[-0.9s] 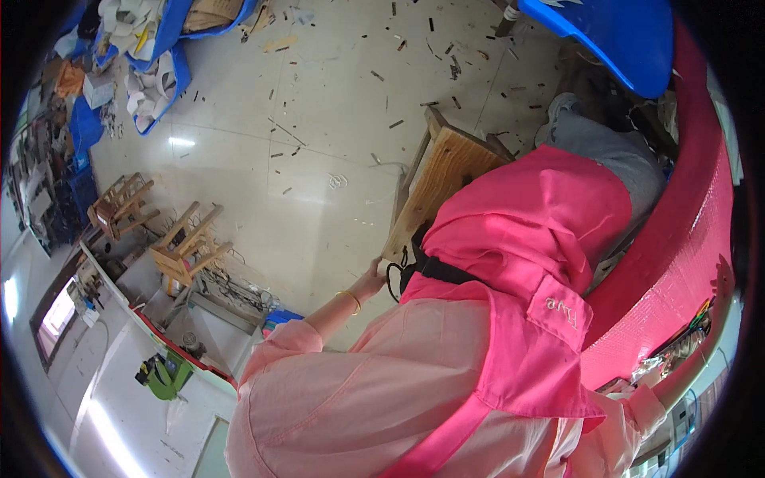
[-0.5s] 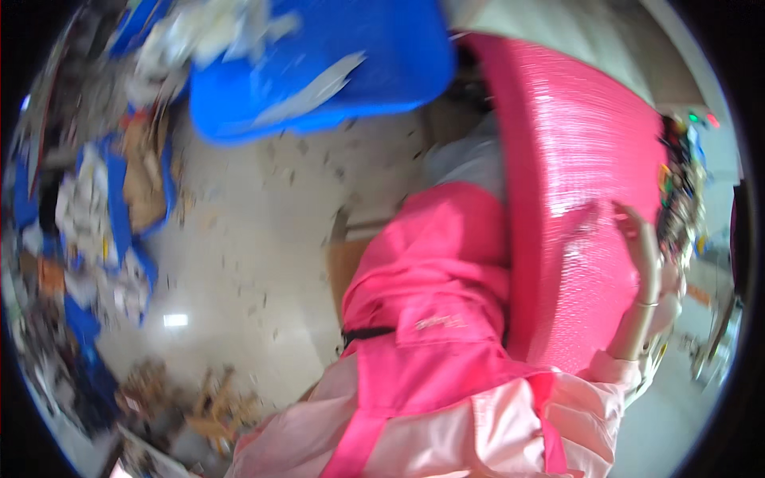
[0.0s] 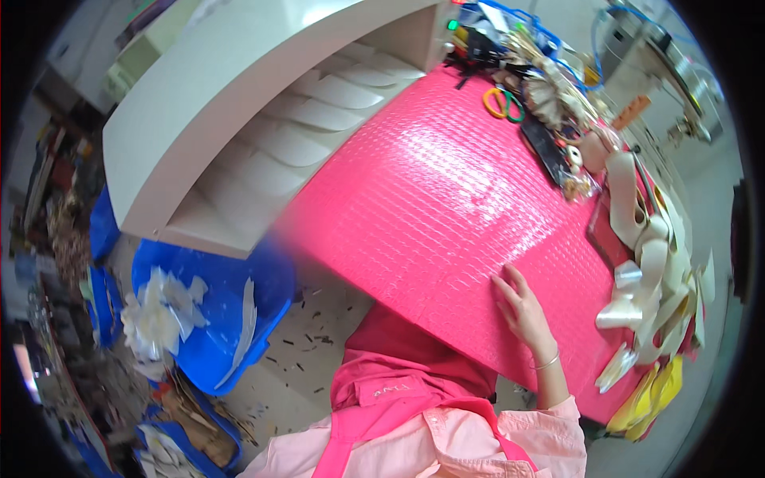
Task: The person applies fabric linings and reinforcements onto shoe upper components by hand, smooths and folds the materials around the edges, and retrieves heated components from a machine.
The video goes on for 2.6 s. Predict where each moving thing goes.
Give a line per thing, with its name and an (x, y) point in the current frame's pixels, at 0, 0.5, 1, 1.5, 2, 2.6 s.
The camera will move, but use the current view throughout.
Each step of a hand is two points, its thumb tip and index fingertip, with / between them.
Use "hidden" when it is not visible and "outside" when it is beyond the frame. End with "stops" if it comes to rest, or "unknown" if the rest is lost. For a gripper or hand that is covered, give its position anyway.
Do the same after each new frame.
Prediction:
left hand: (332, 384)/(335, 387) (354, 300)/(358, 298) (387, 122)/(377, 105) (293, 89)/(282, 83) (295, 84)/(283, 83) (315, 101)/(294, 78)
right hand: (503, 304)/(498, 278) (512, 353)/(515, 333) (519, 353)/(517, 343) (528, 353)/(523, 344) stops

